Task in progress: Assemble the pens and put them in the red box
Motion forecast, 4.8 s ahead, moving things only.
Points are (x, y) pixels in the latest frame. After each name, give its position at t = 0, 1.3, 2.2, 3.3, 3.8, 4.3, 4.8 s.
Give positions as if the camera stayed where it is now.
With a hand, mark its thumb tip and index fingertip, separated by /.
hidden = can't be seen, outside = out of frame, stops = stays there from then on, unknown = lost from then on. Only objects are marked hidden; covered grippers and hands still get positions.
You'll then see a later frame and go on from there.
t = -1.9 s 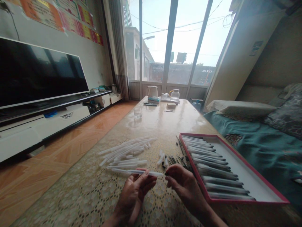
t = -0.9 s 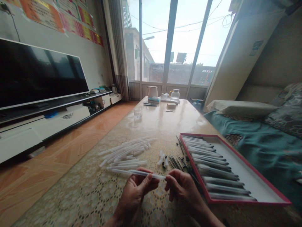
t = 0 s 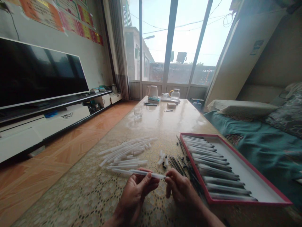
translucent white pen barrel: (148, 174) (149, 174) (166, 172) (176, 163) (174, 169) (166, 177) (163, 177)
clear pen cap: hidden hidden hidden (161, 156) (148, 166) (150, 171) (152, 175)
small black pen end plug: (167, 177) (167, 178) (183, 170) hidden hidden hidden hidden
left hand: (154, 174)/(151, 174) (154, 174)/(152, 175) (153, 173)/(150, 173) (161, 163)/(164, 159) (152, 163)/(153, 165) (153, 170)/(152, 173) (155, 173)/(153, 176)
right hand: (166, 178)/(167, 186) (167, 176)/(168, 188) (183, 165)/(182, 178) (181, 167)/(179, 172) (179, 173)/(174, 171) (175, 183)/(172, 184) (170, 181)/(169, 183)

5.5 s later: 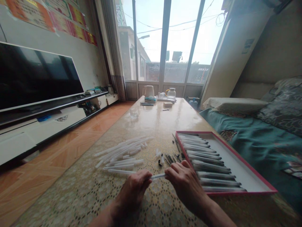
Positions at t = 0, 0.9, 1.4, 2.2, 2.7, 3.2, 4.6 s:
translucent white pen barrel: (161, 175) (205, 149) hidden hidden hidden hidden hidden
translucent white pen barrel: hidden hidden hidden hidden (154, 182) (149, 182) (132, 161)
thin black ink refill: hidden hidden hidden hidden hidden (174, 164) (156, 168)
left hand: (151, 180)/(152, 185) (143, 165)/(142, 159) (139, 167)/(141, 163) (126, 151)/(129, 150) (155, 178)/(157, 179) (152, 176)/(145, 151) (135, 158)/(134, 161)
right hand: (167, 176)/(168, 180) (208, 149)/(205, 147) (180, 162)/(179, 167) (179, 166)/(178, 171) (179, 172)/(178, 175) (177, 169)/(177, 172) (168, 173)/(162, 173)

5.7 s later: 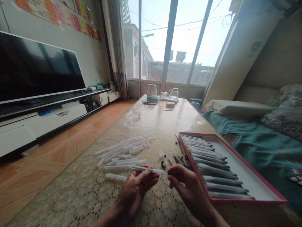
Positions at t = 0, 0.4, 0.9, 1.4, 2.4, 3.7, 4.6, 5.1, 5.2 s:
translucent white pen barrel: (147, 169) (148, 171) (150, 171) (149, 171) (150, 172) (163, 175) (179, 161) (171, 175) (171, 176)
clear pen cap: hidden hidden hidden hidden hidden hidden (161, 150) (152, 179) (149, 174)
left hand: (151, 169)/(149, 167) (154, 171)/(152, 170) (156, 172)/(154, 171) (155, 171)/(154, 171) (156, 172)/(155, 172) (158, 174)/(157, 173) (166, 152)/(162, 152) (155, 178)/(154, 178) (152, 176)/(150, 175)
right hand: (170, 177)/(169, 178) (167, 178)/(167, 179) (170, 170)/(167, 182) (167, 173)/(167, 182) (169, 173)/(169, 188) (172, 174)/(168, 172) (181, 166)/(178, 169) (178, 180)/(174, 182) (176, 181)/(175, 185)

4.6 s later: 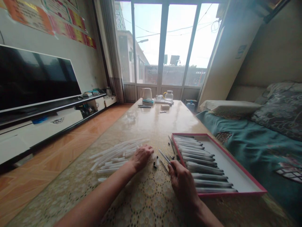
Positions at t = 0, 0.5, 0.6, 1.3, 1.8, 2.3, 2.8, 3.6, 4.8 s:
translucent white pen barrel: (168, 161) (160, 174) (160, 175) (160, 175) (160, 176) (158, 179) (153, 181) (162, 172) hidden
clear pen cap: (151, 151) (142, 179) (139, 175) (136, 176) (136, 175) (139, 174) (140, 179) (149, 169) hidden
left hand: (157, 153)/(153, 153) (145, 179)/(144, 179) (141, 176)/(141, 176) (142, 177)/(139, 178) (142, 176)/(143, 176) (139, 174)/(140, 174) (141, 178)/(142, 178) (143, 176)/(143, 166) (118, 175)/(121, 175)
right hand: (170, 165)/(168, 169) (166, 179)/(163, 181) (165, 180)/(164, 184) (164, 180)/(163, 185) (164, 182)/(164, 185) (162, 185)/(163, 188) (157, 185)/(159, 189) (165, 174)/(162, 176) (168, 172)/(167, 177)

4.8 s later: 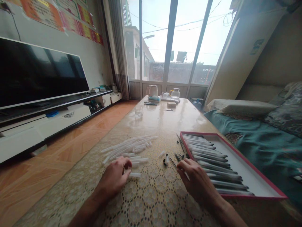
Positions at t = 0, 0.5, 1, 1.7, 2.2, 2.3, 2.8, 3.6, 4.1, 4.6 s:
translucent white pen barrel: (126, 174) (140, 167) (141, 167) (135, 163) (144, 167) (140, 164) (141, 166) (147, 168) stops
thin black ink refill: (175, 165) (175, 165) (172, 166) (164, 175) (162, 168) (153, 163) (141, 167) hidden hidden hidden
left hand: (130, 169)/(133, 169) (144, 170)/(146, 168) (146, 164)/(137, 152) (136, 163)/(135, 162) (144, 168)/(142, 165) (139, 166)/(138, 163) (141, 166)/(140, 165) (150, 169)/(146, 167) stops
right hand: (180, 169)/(179, 174) (181, 170)/(180, 172) (177, 169)/(177, 174) (173, 180)/(171, 182) (182, 164)/(171, 167) (174, 165)/(168, 164) (174, 173)/(167, 174) (164, 175)/(164, 175) (164, 174)/(166, 183) (164, 176)/(164, 181)

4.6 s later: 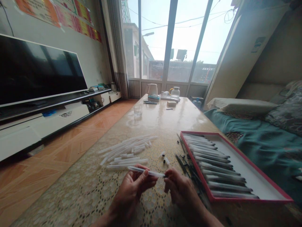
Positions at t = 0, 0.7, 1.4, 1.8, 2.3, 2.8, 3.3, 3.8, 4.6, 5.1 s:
translucent white pen barrel: (146, 172) (146, 172) (147, 172) (147, 173) (150, 174) (157, 180) (172, 164) (174, 163) (168, 175) (167, 176)
left hand: (150, 172)/(147, 171) (151, 171)/(148, 171) (151, 171)/(148, 172) (151, 172)/(149, 173) (152, 174)/(152, 174) (159, 181)/(157, 176) (153, 164)/(156, 163) unknown
right hand: (165, 179)/(165, 184) (165, 178)/(165, 183) (165, 179)/(166, 185) (165, 178)/(166, 187) (169, 174)/(171, 190) (166, 183)/(163, 184) (176, 170)/(176, 178) (177, 169)/(177, 174) (178, 182)/(175, 182) (177, 183)/(174, 183)

